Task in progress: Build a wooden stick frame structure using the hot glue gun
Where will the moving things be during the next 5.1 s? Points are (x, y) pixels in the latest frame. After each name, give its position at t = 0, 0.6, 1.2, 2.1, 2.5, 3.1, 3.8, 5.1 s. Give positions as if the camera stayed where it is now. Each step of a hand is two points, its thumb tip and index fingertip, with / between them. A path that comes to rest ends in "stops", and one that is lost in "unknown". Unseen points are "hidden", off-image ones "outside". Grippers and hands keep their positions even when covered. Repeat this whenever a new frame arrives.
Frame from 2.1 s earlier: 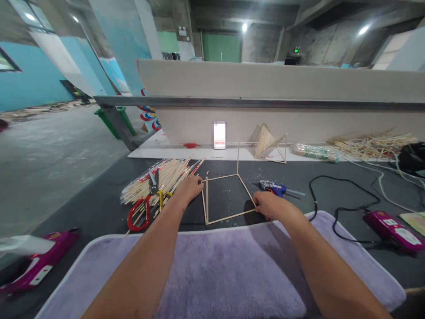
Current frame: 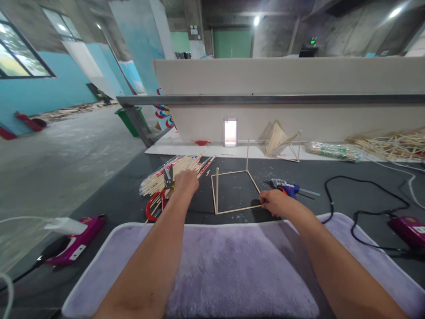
blue hot glue gun: (287, 188) (287, 188) (287, 188) (287, 188) (287, 188) (285, 186) (295, 183) (295, 183)
single wooden stick: hidden hidden (219, 166) (218, 176) (217, 176) (214, 175) (216, 174) (218, 184)
left hand: (196, 179)/(198, 176) (191, 175)/(192, 175) (213, 176)/(214, 176) (211, 183)/(215, 179) (208, 183)/(211, 181) (205, 183)/(207, 182) (208, 182)/(209, 182) (209, 190)/(208, 190)
right hand: (265, 207)/(263, 207) (265, 206)/(263, 206) (266, 205)/(263, 206) (273, 199)/(266, 198) (303, 192)/(295, 185) (299, 190)/(288, 183) (266, 205)/(261, 198) (265, 188)/(258, 176)

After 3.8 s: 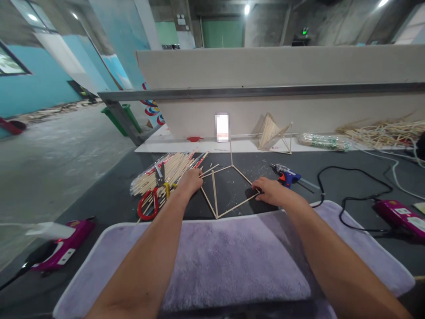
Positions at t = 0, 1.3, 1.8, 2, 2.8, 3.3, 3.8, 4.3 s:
single wooden stick: (208, 170) (210, 180) (211, 173) (208, 174) (203, 168) (206, 165) (206, 166) (201, 169)
left hand: (201, 179)/(202, 178) (201, 186)/(201, 186) (202, 183)/(201, 182) (201, 183)/(200, 182) (197, 176)/(197, 176) (205, 175)/(206, 177) (208, 177)/(209, 178) (205, 191)/(210, 189)
right hand: (258, 198)/(254, 191) (257, 181)/(250, 170) (252, 181)/(247, 165) (255, 182)/(245, 169) (261, 179)/(253, 175) (257, 180)/(257, 177) stops

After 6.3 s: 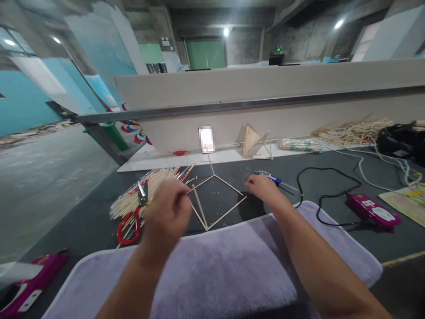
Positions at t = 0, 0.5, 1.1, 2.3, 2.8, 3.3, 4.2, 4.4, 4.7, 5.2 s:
square wooden stick frame: (214, 199) (213, 198) (206, 198) stops
blue hot glue gun: (271, 179) (267, 182) (266, 180) (266, 180) (266, 180) (263, 179) (260, 177) (267, 179) (267, 181) (267, 164)
left hand: (187, 197)/(193, 192) (232, 206)/(236, 205) (226, 202)/(228, 203) (232, 200)/(236, 201) (233, 200)/(237, 200) (229, 201)/(232, 199) stops
right hand: (252, 183)/(252, 185) (275, 186)/(275, 178) (240, 195)/(243, 193) (239, 194)/(238, 199) (246, 193)/(241, 197) (256, 180)/(250, 179) (261, 178)/(256, 175) (251, 182)/(247, 181) (274, 183)/(271, 174) (270, 177)/(268, 166)

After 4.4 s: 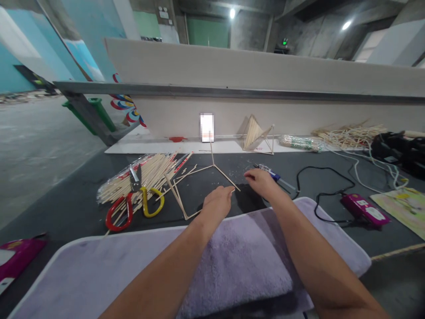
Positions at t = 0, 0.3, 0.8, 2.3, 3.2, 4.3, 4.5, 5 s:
blue hot glue gun: (269, 173) (267, 175) (273, 158) (256, 175) (243, 177) (261, 181) stops
left hand: (230, 195)/(235, 190) (230, 193)/(234, 190) (229, 193)/(233, 189) (227, 192)/(227, 194) (239, 197)/(236, 202) (229, 190)/(229, 194) stops
right hand: (253, 175)/(248, 174) (274, 178)/(272, 169) (273, 170)/(272, 160) (259, 190)/(256, 173) (248, 191)/(243, 185) (256, 186)/(260, 194) (255, 187)/(259, 195) (253, 188)/(260, 196)

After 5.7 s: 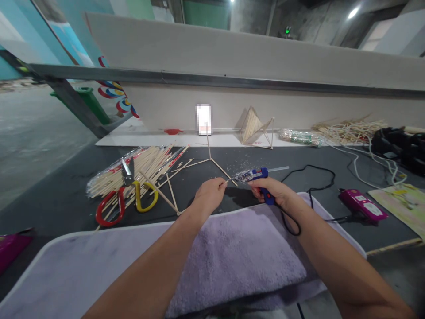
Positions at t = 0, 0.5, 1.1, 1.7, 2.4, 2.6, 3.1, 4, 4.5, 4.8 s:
blue hot glue gun: (257, 178) (256, 178) (257, 178) (257, 178) (257, 178) (258, 178) (257, 178) (264, 175) (265, 175) (264, 179)
right hand: (251, 184)/(259, 192) (250, 185)/(258, 193) (251, 183)/(257, 191) (250, 184)/(255, 191) (250, 183)/(255, 191) (250, 183)/(257, 191) (249, 184)/(257, 192) (262, 177)/(259, 187) (264, 168)/(259, 179) (265, 175)/(270, 184)

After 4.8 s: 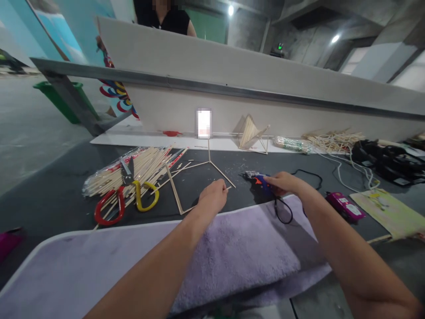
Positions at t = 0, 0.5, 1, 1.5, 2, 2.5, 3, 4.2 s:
square wooden stick frame: (198, 184) (201, 183) (203, 179) stops
right hand: (262, 177)/(266, 186) (240, 186)/(234, 185) (240, 188)/(233, 188) stops

